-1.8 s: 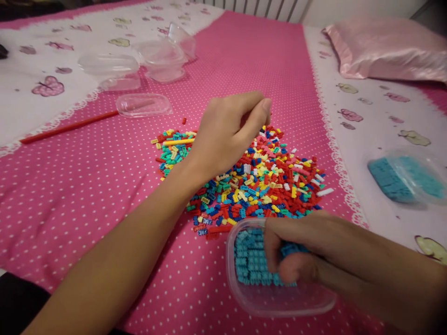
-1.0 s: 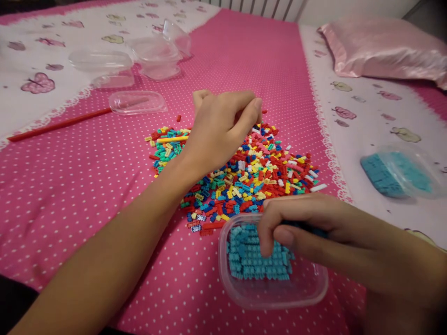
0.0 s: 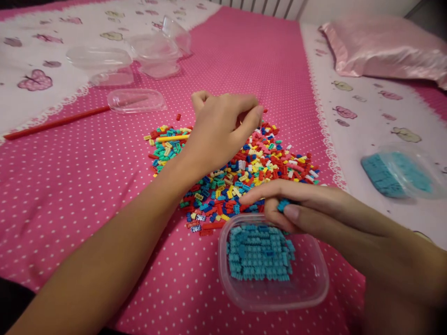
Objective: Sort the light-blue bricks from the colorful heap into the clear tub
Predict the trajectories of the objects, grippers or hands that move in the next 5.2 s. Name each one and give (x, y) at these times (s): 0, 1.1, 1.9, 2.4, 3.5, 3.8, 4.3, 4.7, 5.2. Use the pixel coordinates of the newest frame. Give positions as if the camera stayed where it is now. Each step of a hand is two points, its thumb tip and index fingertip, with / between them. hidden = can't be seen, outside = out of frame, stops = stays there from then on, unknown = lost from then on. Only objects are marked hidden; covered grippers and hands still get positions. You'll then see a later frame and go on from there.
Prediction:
small bunch of blue bricks: (284, 206) (303, 229) (296, 191) hidden hidden (298, 182) hidden hidden hidden
left hand: (275, 104)/(257, 133) (267, 116)/(255, 138) (259, 114)/(252, 135) (260, 116)/(252, 137) (260, 117)/(253, 139) (242, 98)/(241, 118) (218, 89)/(225, 106) (203, 90)/(211, 105) (170, 69)/(183, 84)
right hand: (270, 204)/(244, 204) (250, 247)/(271, 249) (290, 188)/(281, 196) (298, 236)/(258, 251) (278, 225)/(261, 229) (287, 178)/(284, 185) (302, 247)/(283, 256) (253, 203)/(250, 205) (184, 202)/(175, 197)

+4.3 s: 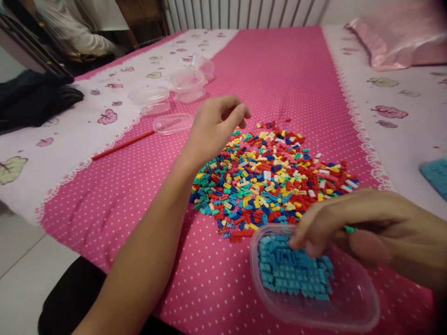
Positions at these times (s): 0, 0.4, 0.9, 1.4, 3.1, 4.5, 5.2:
left hand: (245, 108)/(251, 122) (231, 110)/(238, 121) (203, 96)/(213, 106) (211, 103)/(220, 109) (317, 157)/(337, 114) (258, 198)/(266, 197) (266, 194)/(267, 201)
right hand: (338, 255)/(319, 264) (284, 210)/(280, 213) (215, 208)/(206, 203) (216, 200)/(209, 199) (351, 145)/(369, 161) (353, 142)/(322, 133) (339, 142)/(320, 136)

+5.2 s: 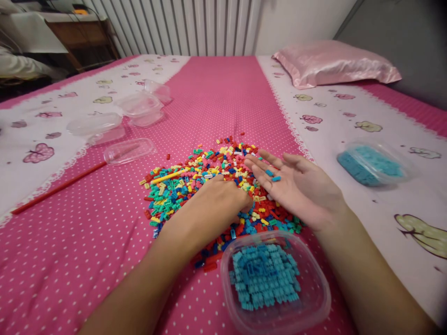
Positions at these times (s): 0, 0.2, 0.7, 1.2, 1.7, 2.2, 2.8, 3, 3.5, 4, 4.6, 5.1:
handful of light-blue bricks: (272, 176) (272, 176) (262, 183) (266, 184) (270, 185) (288, 187) (289, 186) (290, 186) (289, 185) (289, 186) (287, 187) (281, 182)
left hand: (236, 211)/(238, 217) (235, 211)/(238, 212) (268, 189)/(267, 172) (248, 205)/(250, 207) (269, 184)/(268, 176) (246, 215)/(243, 214) (234, 213)/(240, 216) (232, 214)/(239, 218) (231, 214)/(243, 221) (246, 211)/(248, 227) (243, 219)/(245, 223) (247, 209)/(246, 211)
right hand: (279, 156)/(264, 153) (276, 157)/(261, 152) (264, 165)/(258, 157) (275, 162)/(274, 154) (266, 165)/(266, 157) (273, 162)/(277, 155) (274, 161)/(276, 155) (273, 161)/(275, 155) (273, 161)/(275, 156) (272, 162)/(272, 156) (271, 161)/(270, 159) (270, 162)/(266, 157)

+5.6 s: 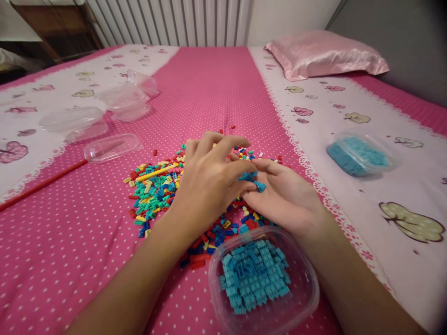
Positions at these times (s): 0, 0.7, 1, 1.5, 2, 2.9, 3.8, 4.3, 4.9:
handful of light-blue bricks: (254, 181) (260, 179) (264, 177) (272, 170) (272, 171) (272, 170) (273, 181) hidden hidden
left hand: (255, 181)/(257, 169) (257, 182)/(247, 178) (233, 181)/(236, 173) (220, 215)/(226, 221) (226, 205)/(218, 211) (222, 210)/(225, 217) (211, 180)/(208, 180) (201, 193)/(208, 192) (206, 185)/(215, 185)
right hand: (248, 161)/(243, 151) (253, 161)/(247, 150) (259, 161)/(253, 147) (266, 155)/(262, 141) (266, 155)/(260, 141) (266, 153)/(261, 142) (254, 161)/(260, 159) (237, 172)/(229, 177) (226, 199)/(221, 197)

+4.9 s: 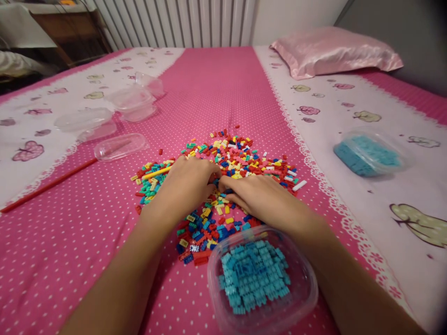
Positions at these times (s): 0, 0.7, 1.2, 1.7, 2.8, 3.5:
handful of light-blue bricks: hidden (273, 169) (259, 180) (292, 162) (279, 168) (280, 166)
left hand: (210, 183)/(219, 183) (216, 169)/(226, 167) (250, 171)/(255, 166) (256, 191)/(253, 195) (256, 192)/(253, 194) (247, 207)/(263, 215)
right hand: (229, 197)/(225, 195) (261, 161)/(261, 156) (243, 150)/(245, 167) (281, 132)/(286, 152) (262, 136)/(267, 161) (263, 134)/(269, 162)

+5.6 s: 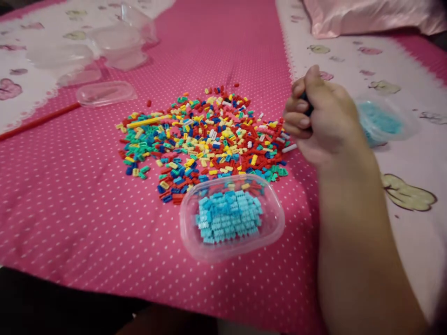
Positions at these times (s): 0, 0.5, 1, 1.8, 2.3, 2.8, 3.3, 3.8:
handful of light-blue bricks: (307, 102) (325, 94) (297, 107) (283, 112) (267, 119) (273, 116) (268, 116) (268, 119)
right hand: (308, 64)/(302, 89) (322, 50)/(319, 81) (291, 60)/(288, 98) (272, 84)/(272, 109) (253, 94)/(256, 119) (260, 87)/(261, 114) (253, 84)/(259, 115) (257, 95)/(257, 116)

